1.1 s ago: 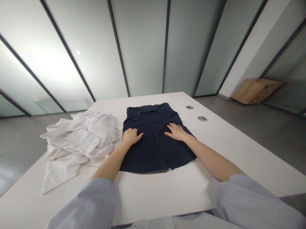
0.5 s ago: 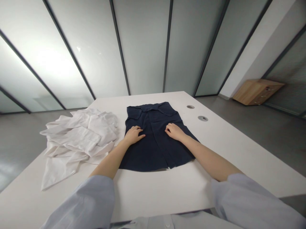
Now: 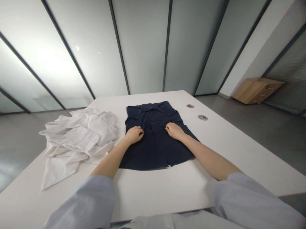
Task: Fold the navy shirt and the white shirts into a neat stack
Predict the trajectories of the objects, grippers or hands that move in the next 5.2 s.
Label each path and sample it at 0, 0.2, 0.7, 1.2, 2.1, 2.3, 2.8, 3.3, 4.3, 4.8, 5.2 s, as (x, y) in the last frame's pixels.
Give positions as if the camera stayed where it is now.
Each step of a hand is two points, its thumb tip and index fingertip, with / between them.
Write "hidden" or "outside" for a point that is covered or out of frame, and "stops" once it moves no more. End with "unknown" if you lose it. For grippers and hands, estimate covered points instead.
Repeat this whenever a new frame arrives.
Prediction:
navy shirt: (154, 134) (155, 132) (155, 130) (153, 127) (152, 121) (152, 118) (154, 121) (156, 124) (153, 128) (153, 131) (156, 136)
left hand: (143, 134)/(144, 134) (148, 141)/(145, 132) (148, 137)/(148, 137) (140, 130)/(142, 129) (134, 134)/(137, 128) (130, 131)/(134, 126) (128, 127)/(132, 129) (128, 111)/(128, 111) (126, 119)/(127, 118) (132, 123)/(128, 121) (129, 122)/(128, 117)
right hand: (166, 128)/(166, 130) (169, 126)/(168, 128) (161, 133)/(161, 133) (158, 145)/(153, 137) (168, 133)/(163, 130) (176, 127)/(170, 124) (185, 119)/(182, 120) (175, 106)/(176, 106) (176, 114)/(174, 115) (174, 121)/(174, 120) (182, 117)/(180, 115)

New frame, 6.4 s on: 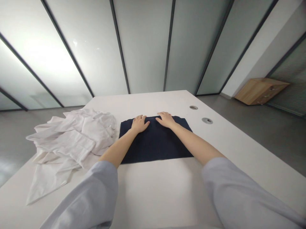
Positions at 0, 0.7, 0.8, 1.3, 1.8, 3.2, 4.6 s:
navy shirt: (154, 140) (159, 138) (159, 137) (149, 123) (155, 128) (158, 137) (157, 138)
left hand: (148, 122)/(145, 117) (155, 140)/(153, 129) (158, 143)/(156, 132) (156, 127)/(150, 122) (159, 135)/(155, 128) (140, 126)/(139, 122) (139, 127)/(138, 124)
right hand: (157, 118)/(157, 115) (171, 120)/(173, 116) (171, 120)/(172, 115) (158, 130)/(159, 131) (165, 126)/(165, 123) (175, 122)/(174, 123) (176, 122)/(173, 122)

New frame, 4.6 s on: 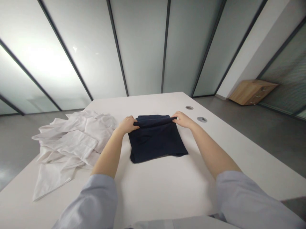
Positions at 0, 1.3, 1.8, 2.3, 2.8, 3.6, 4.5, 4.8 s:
navy shirt: (156, 137) (153, 124) (153, 125) (153, 125) (152, 128) (153, 130) (159, 119) (190, 113)
left hand: (139, 127)/(138, 124) (136, 138)/(139, 130) (135, 134)/(137, 129) (136, 131)/(137, 128) (134, 126)/(134, 124) (145, 137)/(143, 126) (133, 131)/(129, 123) (133, 131)/(129, 124)
right hand: (173, 121)/(170, 121) (174, 134)/(168, 130) (172, 131)/(169, 129) (173, 128)/(169, 129) (172, 125)/(171, 128) (164, 134)/(162, 128) (168, 129)/(167, 124) (193, 122)/(194, 119)

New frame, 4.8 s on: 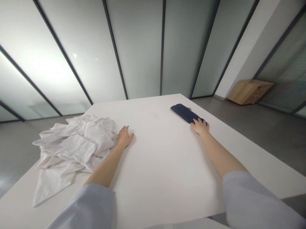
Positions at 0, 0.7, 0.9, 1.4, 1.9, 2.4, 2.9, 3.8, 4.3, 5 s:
navy shirt: (187, 114) (197, 115) (199, 117) stops
white shirt: (84, 140) (84, 140) (84, 140) (84, 140) (84, 140) (84, 140) (91, 140) (158, 123) (156, 129) (154, 127)
left hand: (132, 134)/(128, 127) (133, 135)/(130, 129) (133, 135)/(133, 132) (133, 135)/(133, 132) (133, 135)/(132, 132) (125, 126)/(122, 121) (90, 122)/(87, 122) (150, 136)/(147, 130) (147, 133)/(144, 132) (145, 133)/(142, 129)
right hand: (191, 123)/(192, 119) (196, 121)/(198, 117) (181, 125)/(180, 120) (174, 129)/(174, 125) (172, 129)/(174, 127) (172, 129)/(174, 127) (172, 129)/(174, 127) (177, 122)/(176, 117) (171, 127)/(171, 127) (173, 124)/(174, 123)

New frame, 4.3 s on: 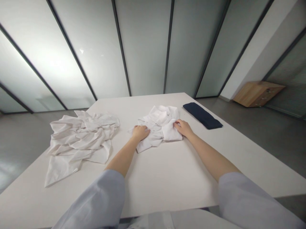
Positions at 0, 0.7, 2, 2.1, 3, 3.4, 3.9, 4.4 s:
white shirt: (159, 125) (157, 123) (155, 126) (154, 126) (156, 127) (157, 136) stops
left hand: (149, 129)/(147, 128) (147, 128)/(145, 125) (138, 123)/(142, 122) (131, 121)/(137, 120) unknown
right hand: (174, 124)/(174, 124) (176, 122)/(176, 121) (172, 126)/(173, 127) (172, 126)/(173, 126) (151, 146)/(150, 144) (162, 130)/(160, 125) (165, 128)/(164, 126) (169, 126)/(170, 126)

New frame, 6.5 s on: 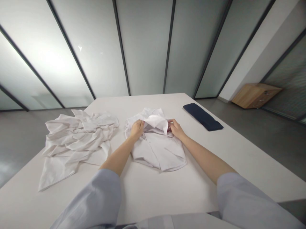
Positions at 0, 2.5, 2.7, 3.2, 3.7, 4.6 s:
white shirt: (155, 139) (151, 140) (154, 140) (153, 139) (152, 138) (151, 124)
left hand: (143, 121)/(144, 126) (125, 104)/(128, 103) (105, 106)/(105, 103) (105, 103)/(91, 97) (143, 127)/(138, 124) (140, 123)/(137, 123)
right hand: (169, 125)/(166, 122) (153, 136)/(151, 131) (163, 125)/(160, 126) (196, 107)/(195, 106) (155, 134)/(154, 128) (158, 129)/(160, 123)

